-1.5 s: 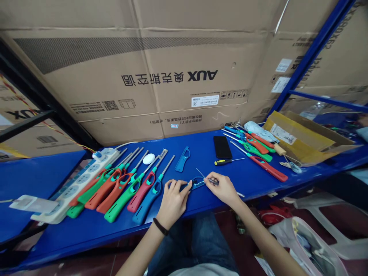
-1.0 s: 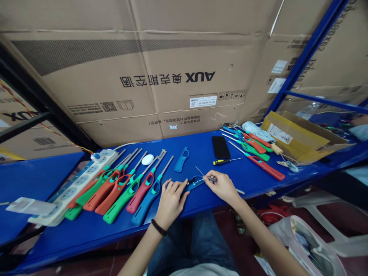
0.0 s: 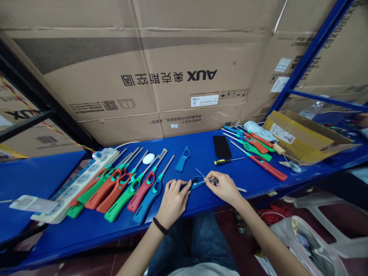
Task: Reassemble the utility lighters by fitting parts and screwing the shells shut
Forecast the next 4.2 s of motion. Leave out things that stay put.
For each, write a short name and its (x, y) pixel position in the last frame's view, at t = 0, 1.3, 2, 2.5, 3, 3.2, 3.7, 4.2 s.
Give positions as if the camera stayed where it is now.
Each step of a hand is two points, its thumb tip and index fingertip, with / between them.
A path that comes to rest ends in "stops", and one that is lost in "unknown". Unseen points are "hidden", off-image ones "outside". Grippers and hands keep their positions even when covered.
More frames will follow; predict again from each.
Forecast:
right hand: (206, 179)/(207, 183) (201, 177)/(201, 180) (199, 179)/(201, 183) (198, 181)/(200, 182) (200, 178)/(201, 180) (201, 180)/(203, 183) (195, 178)/(198, 183) (197, 181)/(196, 181)

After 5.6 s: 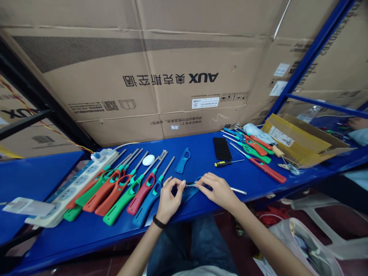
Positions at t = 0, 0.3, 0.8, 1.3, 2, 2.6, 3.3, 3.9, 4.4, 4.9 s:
open blue utility lighter with metal nozzle: (193, 189) (194, 189) (196, 188) (197, 189) (199, 189) stops
left hand: (185, 181)/(183, 191) (188, 185)/(189, 188) (195, 194)/(195, 184) (195, 194)/(197, 184) (194, 194)/(199, 184) stops
right hand: (196, 185)/(197, 189) (199, 185)/(199, 187) (201, 185)/(201, 187) (203, 186)/(204, 190) (205, 186)/(206, 189) (202, 185)/(202, 184) (201, 183)/(202, 185) (207, 185)/(209, 187) (204, 187)/(205, 191) (205, 187)/(205, 189)

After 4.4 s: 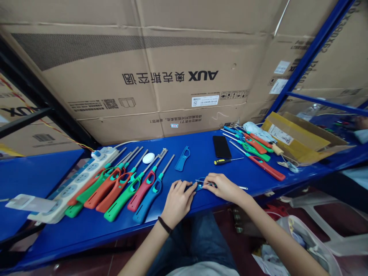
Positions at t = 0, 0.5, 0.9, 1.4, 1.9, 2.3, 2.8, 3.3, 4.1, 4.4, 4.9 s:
left hand: (193, 192)/(198, 184) (194, 191)/(198, 184) (188, 194)/(201, 186) (189, 194)/(200, 187) (188, 193)/(200, 188) (184, 193)/(196, 189) stops
right hand: (203, 185)/(204, 189) (204, 185)/(204, 187) (205, 184)/(204, 186) (209, 182)/(209, 183) (212, 186)/(208, 188) (213, 187)/(208, 183) (217, 187)/(214, 184) (215, 187)/(210, 183) (218, 184)/(215, 184) (217, 186)/(214, 186) (216, 189)/(216, 189)

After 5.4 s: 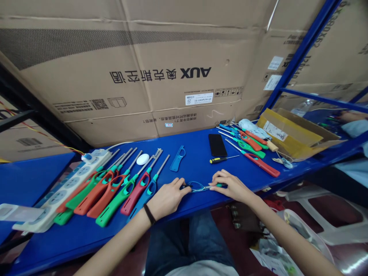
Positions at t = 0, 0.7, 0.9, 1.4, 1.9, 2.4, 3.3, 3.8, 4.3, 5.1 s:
open blue utility lighter with metal nozzle: (197, 187) (198, 187) (198, 187) (197, 186) (196, 186) (196, 185) (193, 186) (189, 187) stops
small clear fuel tank: (158, 153) (158, 153) (158, 153) (158, 153) (158, 153) (158, 153) (160, 147) (174, 184) (176, 188) (177, 188)
left hand: (182, 193)/(190, 192) (184, 193)/(188, 194) (184, 193)/(186, 194) (180, 194)/(201, 188) (179, 194)/(200, 187) (183, 191)/(193, 182) (162, 147)/(159, 148) (176, 185)/(177, 183) (178, 190)/(179, 188) (179, 190)/(181, 189)
right hand: (211, 188)/(211, 188) (211, 188)/(211, 188) (211, 188)/(210, 188) (211, 186)/(208, 186) (210, 187)/(205, 188) (211, 186)/(203, 186) (201, 188)/(198, 184) (187, 190)/(189, 187) (188, 186)/(190, 186) (188, 186)/(190, 187)

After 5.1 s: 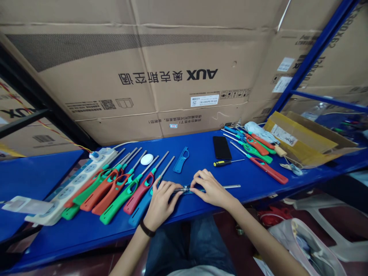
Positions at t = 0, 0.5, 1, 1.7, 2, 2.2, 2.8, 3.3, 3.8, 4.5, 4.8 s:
right hand: (191, 189)/(192, 189) (191, 189)/(191, 190) (191, 189)/(191, 190) (193, 189)/(194, 191) (194, 189)/(194, 190) (194, 189)/(194, 190) (194, 190)/(194, 191) (196, 188)/(193, 189) (196, 189)/(195, 190) (198, 190)/(191, 189) (200, 191)/(190, 187)

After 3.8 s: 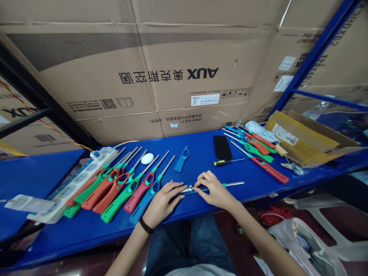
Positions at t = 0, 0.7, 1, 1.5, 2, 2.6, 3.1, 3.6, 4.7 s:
left hand: (183, 196)/(188, 187) (182, 196)/(190, 190) (182, 197)/(189, 188) (117, 164)/(118, 163) (123, 171)/(120, 165) (132, 178)/(126, 180) (161, 168)/(158, 170) (197, 179)/(196, 177) (198, 180)/(197, 181)
right hand: (196, 188)/(196, 189) (199, 189)/(191, 188) (201, 190)/(191, 186) (207, 183)/(198, 182) (206, 183)/(197, 183) (205, 183)/(197, 183) (209, 178)/(204, 175) (201, 182)/(197, 180) (205, 185)/(201, 185)

